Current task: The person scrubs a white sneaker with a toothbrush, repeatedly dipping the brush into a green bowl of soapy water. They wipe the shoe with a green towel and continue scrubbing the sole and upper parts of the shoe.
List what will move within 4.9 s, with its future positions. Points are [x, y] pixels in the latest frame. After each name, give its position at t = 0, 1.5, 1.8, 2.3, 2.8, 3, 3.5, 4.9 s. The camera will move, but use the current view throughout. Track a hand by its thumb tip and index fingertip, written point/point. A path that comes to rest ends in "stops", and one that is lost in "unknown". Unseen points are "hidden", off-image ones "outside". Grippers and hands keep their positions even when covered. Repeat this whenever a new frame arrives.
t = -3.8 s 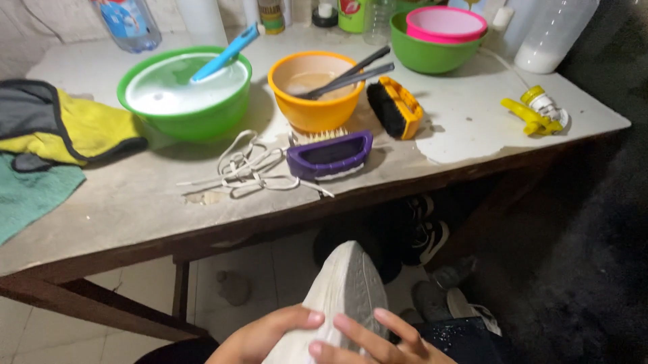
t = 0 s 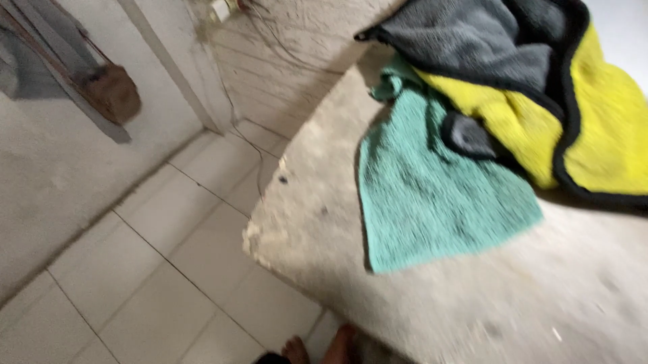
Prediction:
green towel: [435, 192] [435, 192] [435, 192] [435, 192] [435, 192] [435, 192] [435, 192] outside
right hand: [410, 309]/[407, 293] outside outside outside outside outside outside outside

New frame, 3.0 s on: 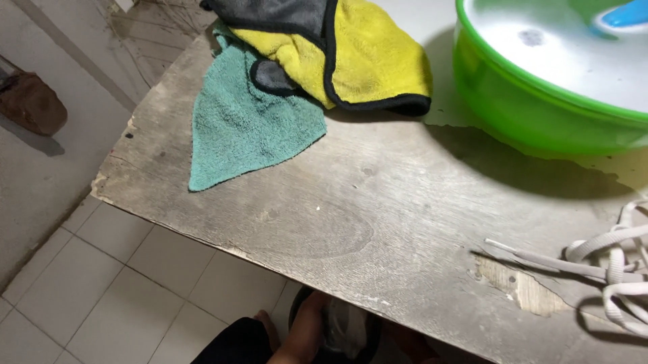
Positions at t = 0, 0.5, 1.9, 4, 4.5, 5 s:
white sneaker: [344, 327] [324, 309] outside outside outside outside
green towel: [251, 126] [251, 126] outside outside outside outside
left hand: [329, 290]/[339, 286] [304, 279]/[315, 275] outside/[214, 341] outside outside outside
right hand: [385, 318]/[389, 317] [387, 345]/[387, 342] outside outside/[418, 361] outside outside

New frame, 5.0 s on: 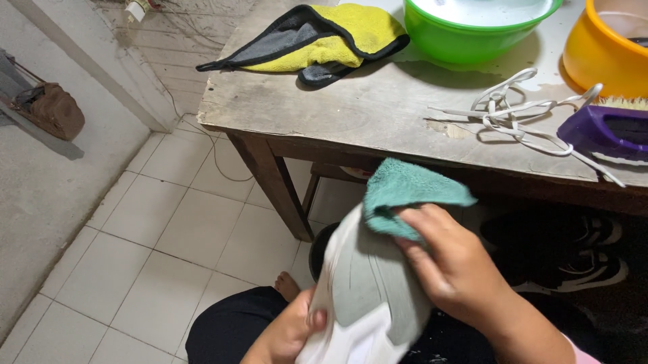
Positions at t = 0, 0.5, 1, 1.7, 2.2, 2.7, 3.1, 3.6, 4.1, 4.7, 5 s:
white sneaker: [364, 298] [359, 295] [349, 283] [312, 250] [337, 249] [328, 230] [364, 107] [487, 108] [561, 96] [397, 229] [372, 305]
green towel: [407, 197] [395, 212] [383, 274] [377, 249] [418, 251] [420, 229] [456, 38] [444, 104] stops
dark toothbrush: outside outside outside outside outside outside outside [600, 45] outside [536, 240] [456, 320]
left hand: [321, 311]/[344, 287] [330, 263]/[350, 256] [307, 245]/[333, 241] [259, 261]/[304, 238] [285, 254]/[298, 249] [310, 267]/[378, 249] [332, 91]/[385, 60] [459, 72]/[505, 55] [542, 55]/[587, 34] [355, 223]/[434, 228] [352, 285]/[421, 309]
right hand: [403, 247]/[391, 218] [397, 252]/[390, 230] [412, 335]/[391, 305] [384, 323]/[385, 262] [396, 314]/[388, 255] [389, 284]/[378, 225] [419, 43]/[430, 7] outside outside [604, 272]/[554, 239] outside

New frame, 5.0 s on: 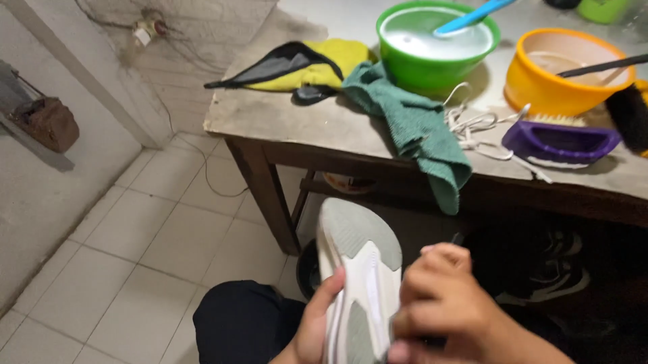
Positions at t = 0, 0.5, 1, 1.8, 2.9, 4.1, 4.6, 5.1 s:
white sneaker: [359, 288] [387, 310] [383, 311] [378, 305] [377, 301] [299, 251] [299, 241] [295, 238]
dark toothbrush: [430, 288] [410, 326] [408, 323] hidden [401, 319] [444, 275] [439, 257] [414, 305]
left hand: [342, 270]/[402, 291] [386, 280]/[422, 298] [382, 285]/[419, 294] [384, 284]/[417, 293] [374, 271]/[413, 278] [278, 249]/[294, 218] [270, 247]/[282, 210] [269, 251]/[283, 214]
right hand: [390, 353]/[395, 344] [402, 329]/[403, 327] [402, 322]/[402, 322] [397, 320]/[399, 323] [399, 302]/[403, 306] [418, 279]/[422, 287] [406, 286]/[411, 288] [404, 286]/[411, 288]

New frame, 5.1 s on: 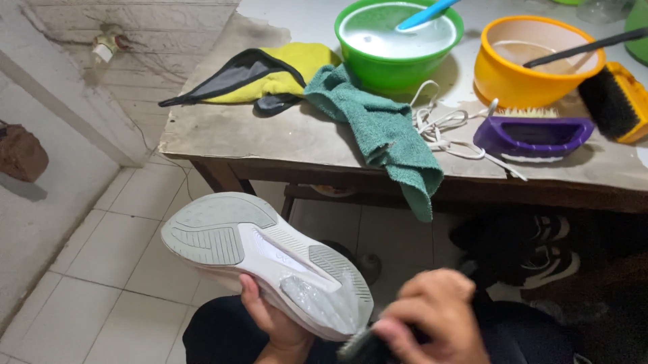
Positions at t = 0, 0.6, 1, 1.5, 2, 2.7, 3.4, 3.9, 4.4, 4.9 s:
white sneaker: [269, 263] [273, 262] [276, 258] [279, 267] [285, 273] [283, 260] [284, 252] [283, 257] [285, 257] [288, 262]
dark toothbrush: [400, 322] [418, 314] [412, 292] [418, 311] [437, 268] [412, 285] [397, 312] [412, 276] [409, 269] [391, 327]
left hand: [240, 282]/[256, 237] [248, 279]/[263, 232] [251, 278]/[267, 236] [248, 277]/[268, 233] [255, 278]/[275, 237] [260, 269]/[281, 231] [260, 265]/[280, 227] [263, 261]/[283, 226] [264, 268]/[283, 230] [258, 272]/[279, 232]
right hand: [385, 305]/[393, 306] [379, 317]/[390, 318] [392, 286]/[400, 292] [379, 331]/[390, 327] [395, 293]/[404, 300] [389, 285]/[398, 294] [381, 294]/[389, 302] [396, 274]/[404, 281] [390, 269]/[401, 273] [386, 305]/[391, 311]

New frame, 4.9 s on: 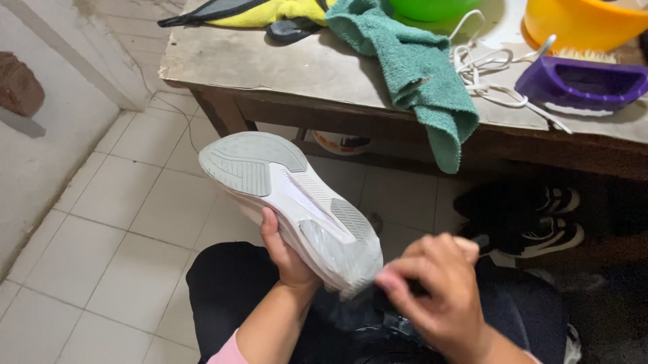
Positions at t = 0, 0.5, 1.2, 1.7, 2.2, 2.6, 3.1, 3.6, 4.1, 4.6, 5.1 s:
white sneaker: [294, 208] [282, 214] [276, 212] [282, 221] [293, 214] [313, 178] outside outside outside [254, 84] [280, 125]
green towel: [415, 73] [415, 73] [415, 73] [415, 73] [415, 73] [415, 73] [415, 73] [438, 62] [298, 48] [320, 158] [359, 204]
dark toothbrush: [400, 275] [437, 222] [401, 277] [449, 224] [421, 232] [526, 188] outside outside stops
left hand: [263, 215]/[285, 177] [250, 217]/[269, 178] [257, 234]/[275, 192] [268, 242]/[294, 206] [272, 236]/[307, 204] [286, 194]/[320, 165] outside outside [208, 9]/outside [213, 82]/[240, 62] [241, 124]/[292, 103]
right hand: [394, 255]/[398, 261] [417, 230]/[424, 239] [390, 260]/[398, 262] [420, 222]/[426, 234] [398, 228]/[408, 235] [482, 189]/[485, 199] outside outside [257, 110]/outside [371, 228]/[335, 202] [426, 213]/[413, 152]

